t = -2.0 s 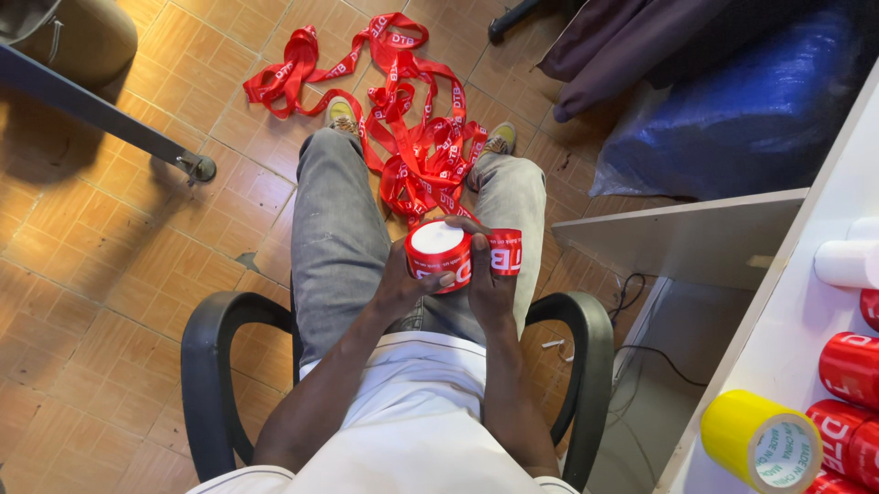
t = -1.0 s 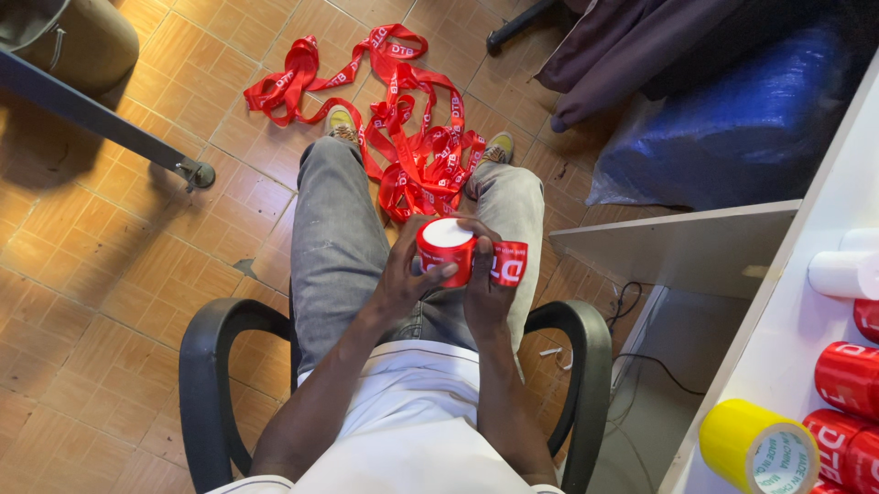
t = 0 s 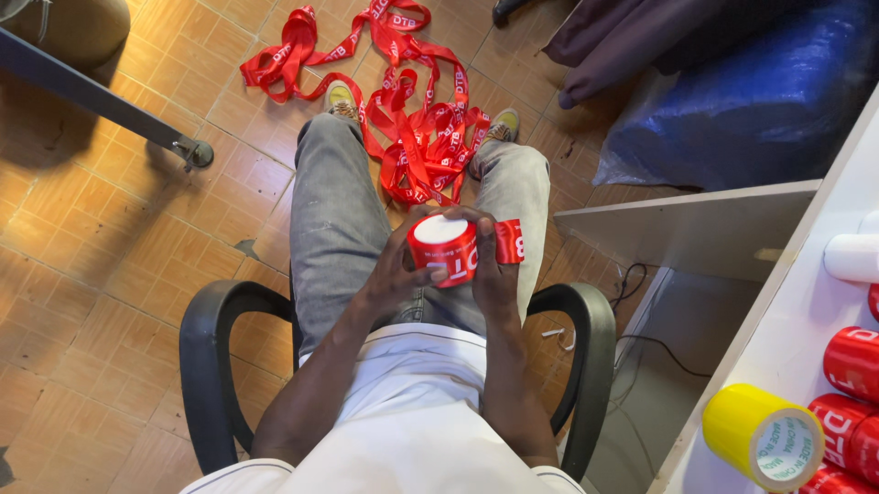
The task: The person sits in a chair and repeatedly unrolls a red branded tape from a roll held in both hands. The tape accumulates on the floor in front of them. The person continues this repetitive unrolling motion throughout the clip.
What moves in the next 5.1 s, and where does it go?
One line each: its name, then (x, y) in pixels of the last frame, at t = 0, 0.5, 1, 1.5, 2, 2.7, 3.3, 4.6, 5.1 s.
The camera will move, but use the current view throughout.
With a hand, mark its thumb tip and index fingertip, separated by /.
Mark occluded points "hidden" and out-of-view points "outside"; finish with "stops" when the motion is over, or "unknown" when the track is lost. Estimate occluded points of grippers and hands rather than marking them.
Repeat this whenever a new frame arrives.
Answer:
red printed ribbon roll with white core: (442, 247) (434, 252) (432, 247) (430, 247) (441, 236) (437, 245) (449, 236) (441, 256) (451, 226)
left hand: (449, 278)/(448, 219) (445, 286)/(442, 222) (461, 285)/(443, 218) (455, 275)/(442, 222) (463, 272)/(446, 216) (450, 272)/(448, 223) (456, 255)/(455, 223) (448, 289)/(455, 228) (469, 256)/(463, 197)
right hand: (485, 228)/(454, 210) (480, 233)/(439, 222) (464, 250)/(445, 227) (471, 243)/(440, 222) (469, 241)/(449, 214) (476, 236)/(448, 221) (485, 230)/(467, 208) (479, 230)/(444, 217) (488, 222)/(463, 201)

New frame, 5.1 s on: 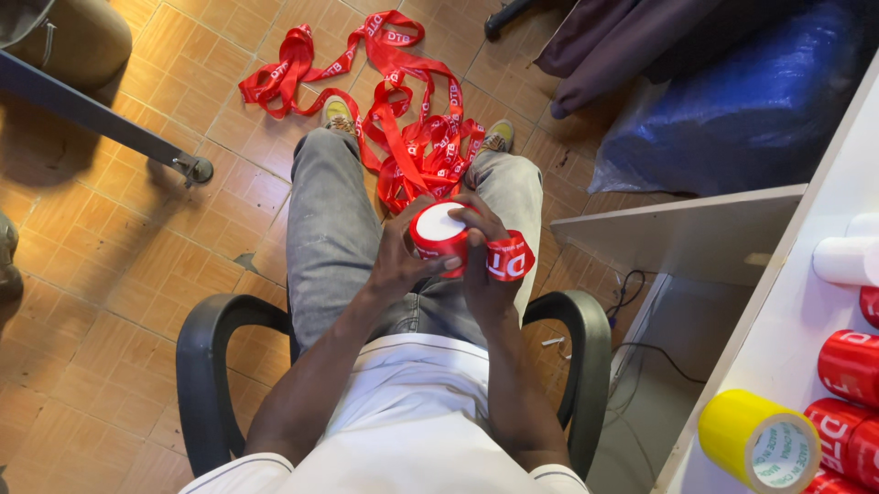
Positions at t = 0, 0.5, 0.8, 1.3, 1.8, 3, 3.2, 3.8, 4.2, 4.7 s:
red printed ribbon roll with white core: (441, 236) (454, 216) (446, 204) (433, 206) (409, 215) (417, 219) (416, 225) (421, 221) (419, 215) (436, 217)
left hand: (460, 265)/(454, 207) (463, 254)/(454, 199) (480, 234)/(460, 187) (459, 230)/(447, 190) (427, 242)/(430, 188) (444, 252)/(430, 189) (439, 253)/(439, 198) (430, 243)/(430, 195) (445, 241)/(426, 187) (445, 246)/(436, 199)
right hand: (476, 232)/(452, 211) (479, 216)/(461, 193) (484, 197)/(454, 181) (478, 193)/(444, 168) (443, 200)/(424, 179) (460, 221)/(428, 194) (459, 208)/(427, 192) (470, 207)/(440, 191) (461, 214)/(435, 192) (470, 217)/(453, 192)

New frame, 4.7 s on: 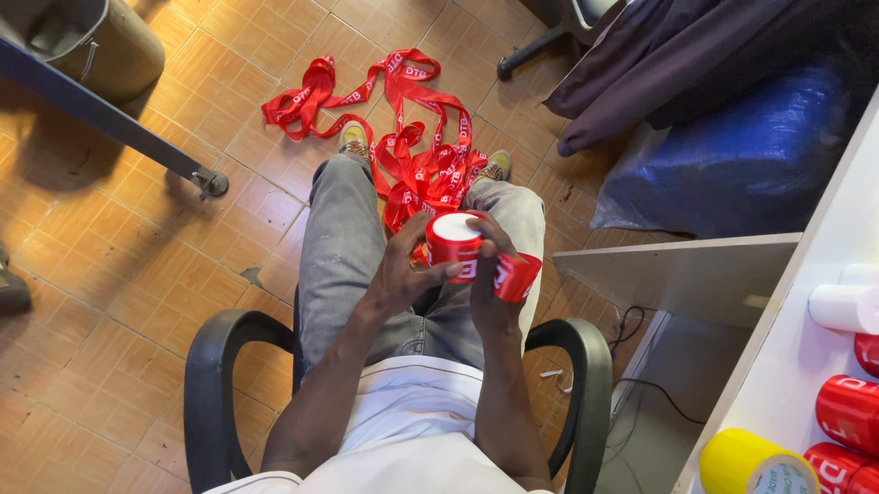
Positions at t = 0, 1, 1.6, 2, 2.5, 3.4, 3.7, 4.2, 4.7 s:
red printed ribbon roll with white core: (455, 243) (445, 265) (440, 262) (440, 257) (450, 250) (441, 253) (439, 256) (456, 252) (455, 257)
left hand: (462, 270)/(454, 226) (457, 304)/(464, 241) (455, 303)/(458, 239) (459, 288)/(449, 232) (474, 288)/(459, 226) (460, 294)/(452, 225) (458, 291)/(446, 227) (463, 293)/(457, 231) (458, 292)/(468, 245)
right hand: (488, 245)/(472, 220) (490, 247)/(456, 231) (479, 246)/(456, 231) (476, 255)/(456, 236) (480, 259)/(470, 224) (484, 254)/(458, 227) (479, 262)/(458, 232) (491, 259)/(472, 230) (498, 252)/(470, 229)

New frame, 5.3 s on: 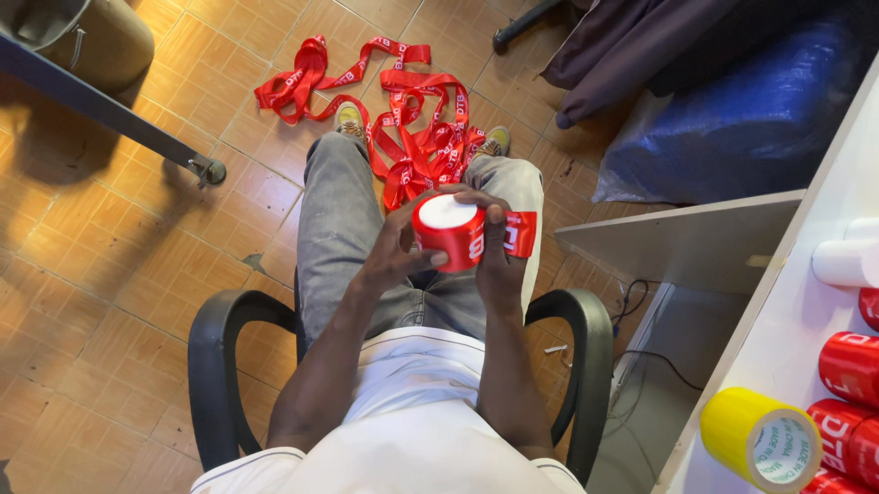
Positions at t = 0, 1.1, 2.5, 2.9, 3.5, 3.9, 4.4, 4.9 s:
red printed ribbon roll with white core: (449, 229) (433, 231) (443, 217) (437, 238) (442, 227) (430, 236) (428, 228) (432, 236)
left hand: (452, 264)/(455, 208) (446, 261)/(446, 194) (465, 249)/(451, 200) (448, 278)/(450, 208) (444, 255)/(450, 207) (444, 268)/(443, 203) (457, 254)/(439, 197) (452, 265)/(445, 201)
right hand: (493, 212)/(457, 194) (480, 212)/(445, 199) (472, 217)/(454, 192) (477, 215)/(445, 199) (483, 214)/(453, 197) (467, 207)/(434, 192) (469, 220)/(440, 199) (473, 213)/(449, 198)

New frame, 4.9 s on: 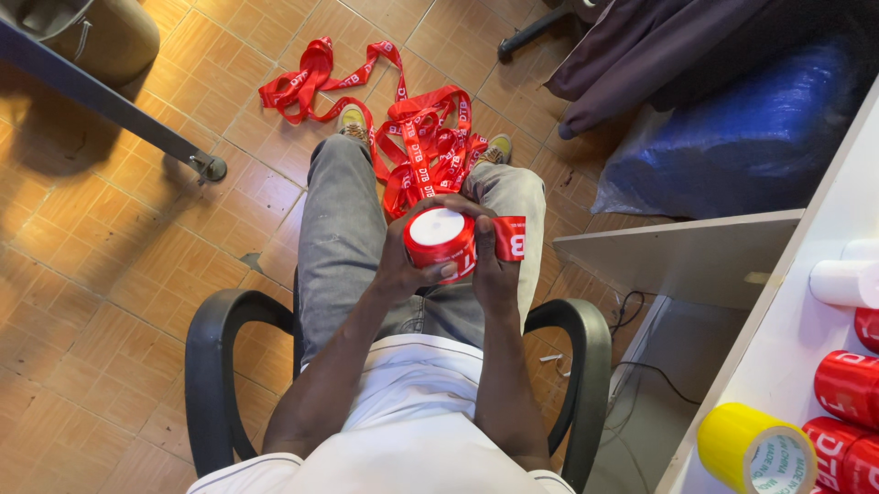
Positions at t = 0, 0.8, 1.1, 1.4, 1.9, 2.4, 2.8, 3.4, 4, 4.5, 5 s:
red printed ribbon roll with white core: (439, 242) (461, 234) (450, 246) (456, 228) (458, 229) (445, 243) (450, 247) (446, 240) (464, 234) (454, 238) (454, 227)
left hand: (458, 271)/(453, 207) (472, 266)/(469, 206) (454, 285)/(456, 219) (468, 257)/(461, 205) (453, 261)/(461, 220) (436, 285)/(455, 227) (452, 288)/(460, 223) (465, 275)/(455, 218) (456, 243)/(455, 215) (454, 242)/(448, 233) (479, 261)/(453, 201)
right hand: (481, 220)/(458, 205) (504, 218)/(476, 195) (491, 219)/(461, 201) (488, 219)/(474, 197) (495, 216)/(473, 196) (489, 230)/(471, 215) (488, 219)/(463, 204) (487, 231)/(460, 214) (509, 218)/(475, 204) (499, 225)/(465, 206) (480, 243)/(469, 203)

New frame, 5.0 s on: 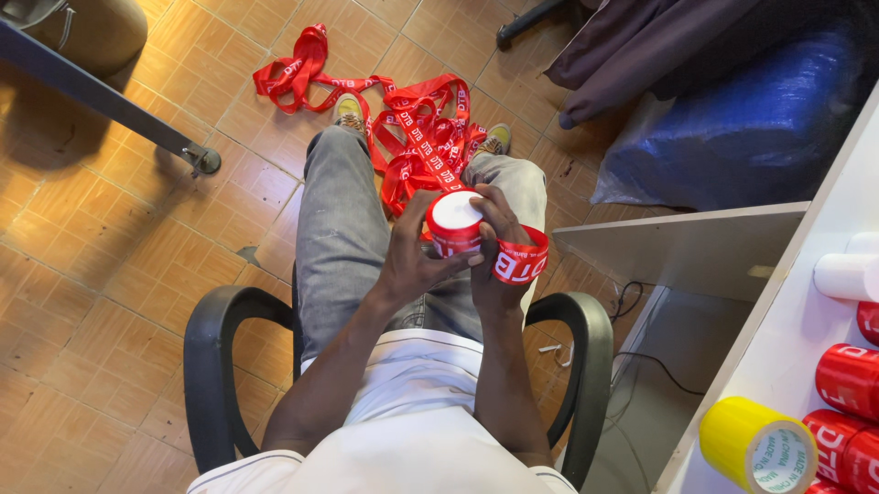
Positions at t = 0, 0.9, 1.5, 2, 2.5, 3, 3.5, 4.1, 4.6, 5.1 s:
red printed ribbon roll with white core: (456, 224) (448, 251) (467, 232) (454, 253) (463, 229) (452, 249) (445, 233) (439, 236) (434, 243) (436, 234)
left hand: (481, 258)/(455, 196) (460, 288)/(466, 213) (471, 271)/(467, 202) (453, 297)/(468, 220) (456, 255)/(460, 204) (458, 284)/(463, 223) (468, 270)/(455, 201) (462, 267)/(440, 198) (440, 276)/(445, 213) (458, 263)/(448, 206)
right hand: (483, 241)/(471, 199) (486, 225)/(456, 209) (507, 231)/(486, 203) (496, 227)/(459, 209) (513, 221)/(477, 198) (497, 225)/(454, 212) (484, 241)/(459, 213) (481, 221)/(459, 194) (483, 218)/(452, 196) (477, 227)/(450, 204)

